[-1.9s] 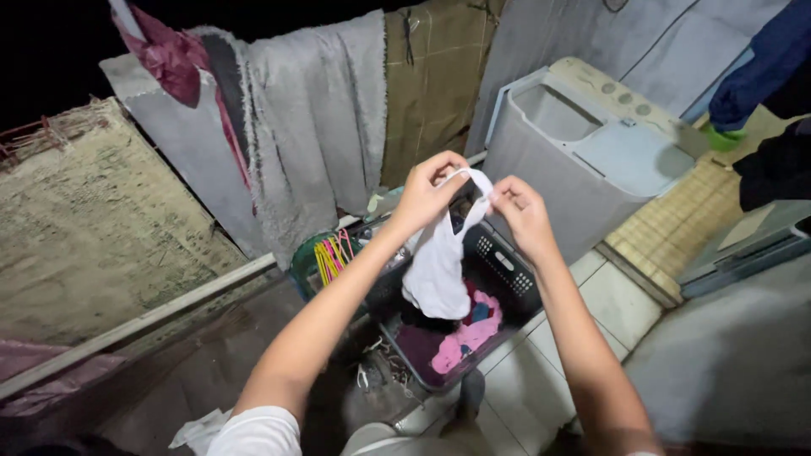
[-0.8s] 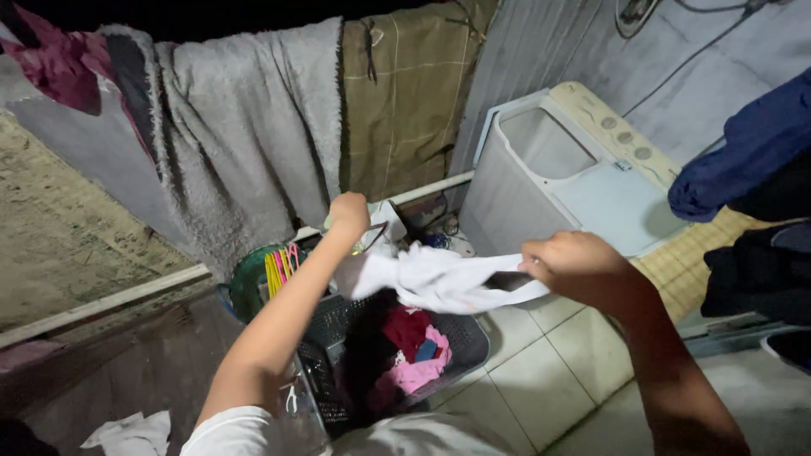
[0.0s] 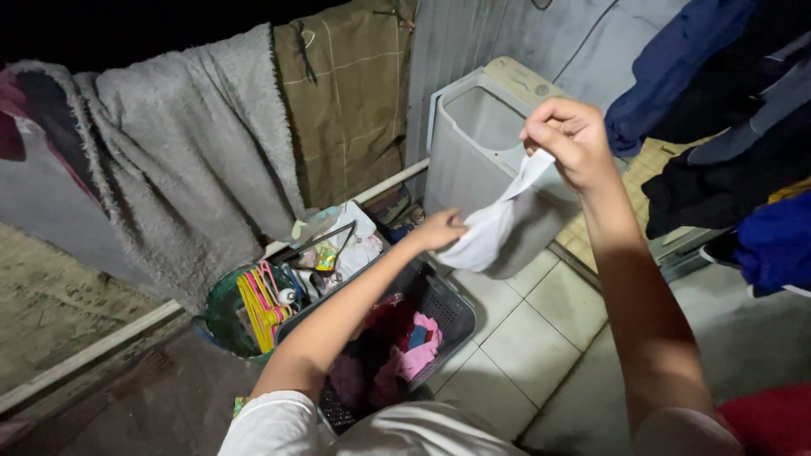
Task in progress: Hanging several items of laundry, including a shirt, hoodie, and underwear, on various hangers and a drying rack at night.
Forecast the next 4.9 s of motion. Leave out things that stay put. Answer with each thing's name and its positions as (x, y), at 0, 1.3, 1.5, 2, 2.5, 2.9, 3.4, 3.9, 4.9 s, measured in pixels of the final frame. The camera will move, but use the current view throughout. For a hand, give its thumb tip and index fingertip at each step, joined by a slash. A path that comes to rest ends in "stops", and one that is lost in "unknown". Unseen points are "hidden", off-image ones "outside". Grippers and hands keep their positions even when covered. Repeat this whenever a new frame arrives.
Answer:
white tank top: (488, 228) (354, 157) (343, 182) (296, 285) (344, 261) (384, 246) (336, 309) (385, 273) (366, 255)
left hand: (466, 228)/(461, 209) (285, 164)/(288, 162) (271, 149)/(281, 159) (340, 218)/(336, 215) (269, 244)/(272, 245) (286, 231)/(288, 235) (370, 208)/(364, 213) (368, 194)/(364, 190) (317, 218)/(326, 234)
right hand: (534, 126)/(532, 133) (566, 137)/(510, 144) (527, 133)/(472, 121) (360, 225)/(359, 211) (418, 227)/(424, 215) (459, 230)/(445, 224) (377, 271)/(390, 254) (386, 292)/(381, 304) (402, 212)/(395, 207)

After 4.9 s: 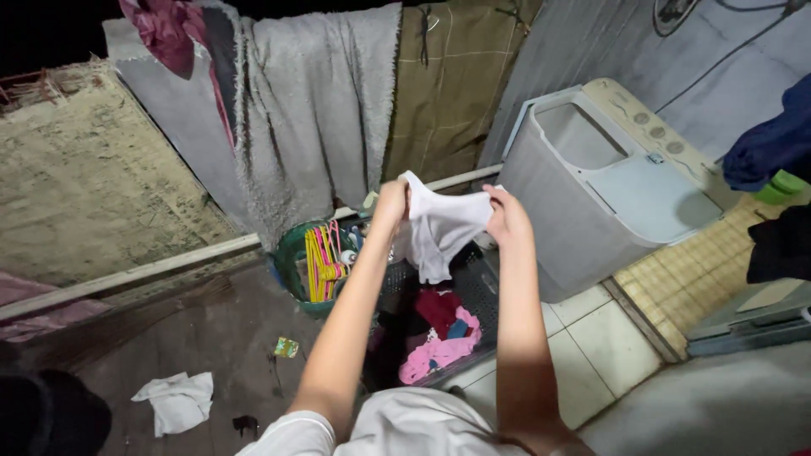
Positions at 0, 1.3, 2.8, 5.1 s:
white tank top: (441, 225) (420, 301) (446, 296) (740, 90)
left hand: (404, 182)/(409, 198) (407, 250)/(396, 222) (437, 271)/(430, 241) outside
right hand: (487, 192)/(481, 186) (445, 292)/(467, 299) (489, 205)/(489, 198) outside

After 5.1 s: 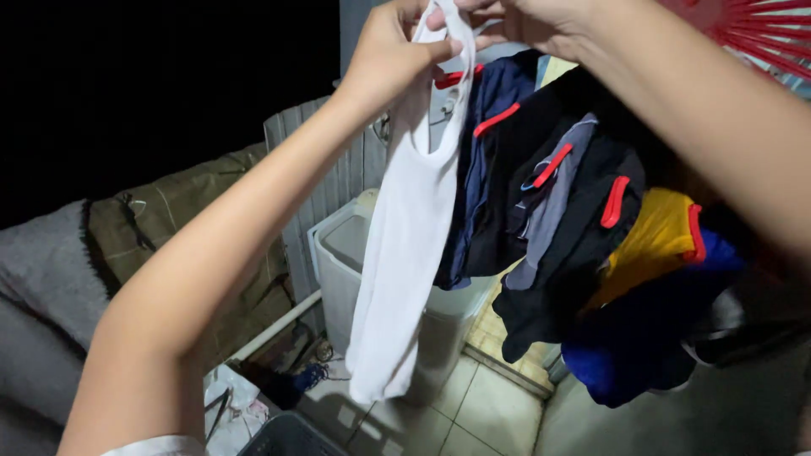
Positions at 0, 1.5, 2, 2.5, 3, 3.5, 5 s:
white tank top: (405, 241) (414, 248) (392, 220) (379, 239) (409, 250) (444, 227) (473, 254)
red round spoked drying hanger: (694, 8) outside (711, 1) stops
left hand: (457, 43)/(451, 29) (442, 62)/(435, 58) (440, 41)/(428, 20) (407, 18)/outside outside/(361, 36) outside/(508, 18) (510, 109)/(501, 97)
right hand: outside/(443, 16) (612, 29)/(606, 19) outside/(443, 19) outside/(431, 7) (465, 27)/(469, 38) (560, 10)/(567, 20) (551, 39)/(559, 45)

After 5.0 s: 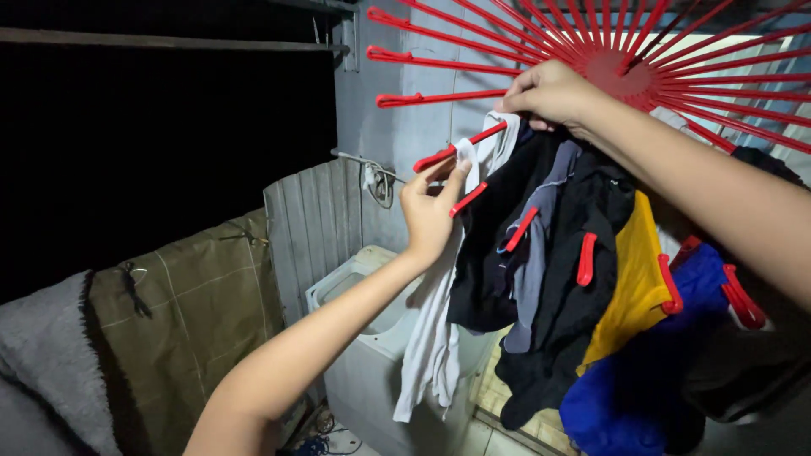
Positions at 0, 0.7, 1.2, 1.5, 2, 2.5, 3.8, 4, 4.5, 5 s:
white tank top: (437, 298) (417, 272) (427, 255) stops
red round spoked drying hanger: (618, 73) (620, 73) (604, 65) (604, 65) (604, 65) (622, 63) (623, 64) (626, 64) (625, 71) (617, 68)
black garment: (570, 285) (570, 285) (570, 285) (568, 282) (584, 256) (588, 252) (578, 238) (577, 245) (574, 249) (584, 241)
left hand: (463, 165)/(456, 155) (401, 155)/(398, 153) (454, 220)/(460, 210) (564, 271)/(594, 207) (550, 249)/(569, 229) (535, 242)/(545, 214) (549, 218)/(538, 222) (534, 245)/(531, 250) (541, 252)/(520, 235) (545, 237)/(556, 206)
right hand: (497, 105)/(506, 109) (522, 59)/(523, 66) (604, 94)/(599, 87) (609, 131)/(606, 124) (597, 132)/(592, 128) (599, 137)/(590, 119) (588, 137)/(582, 129) (591, 138)/(586, 129) (595, 136)/(591, 128) (627, 91)/(617, 79)

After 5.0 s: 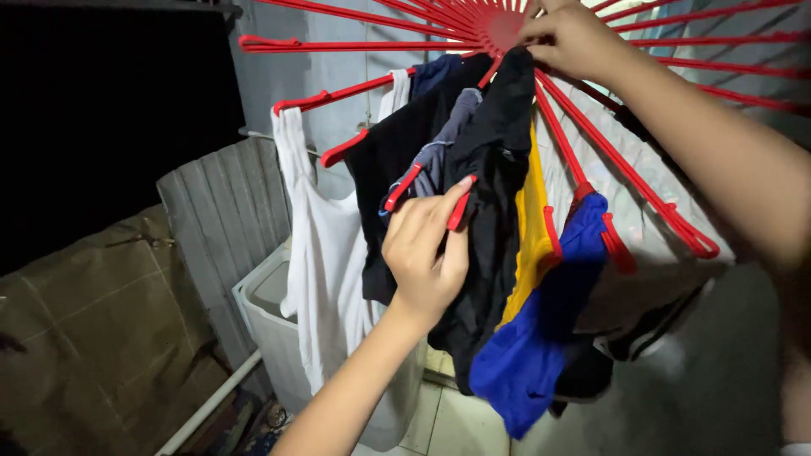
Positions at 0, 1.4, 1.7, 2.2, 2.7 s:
red round spoked drying hanger: (509, 28) (497, 30) (503, 30) (524, 41) (507, 45)
black garment: (488, 222) (456, 242) stops
gray-purple underwear: (435, 155) (445, 137) (428, 144) (361, 99) (289, 40)
left hand: (457, 216)/(463, 183) (413, 183)/(406, 163) (415, 208)/(406, 179) (304, 105)/(299, 88) (398, 138)/(379, 108)
right hand: (528, 55)/(518, 42) (518, 59)/(515, 56) (590, 43)/(599, 19) (608, 113)/(613, 122) (504, 86)/(502, 103)

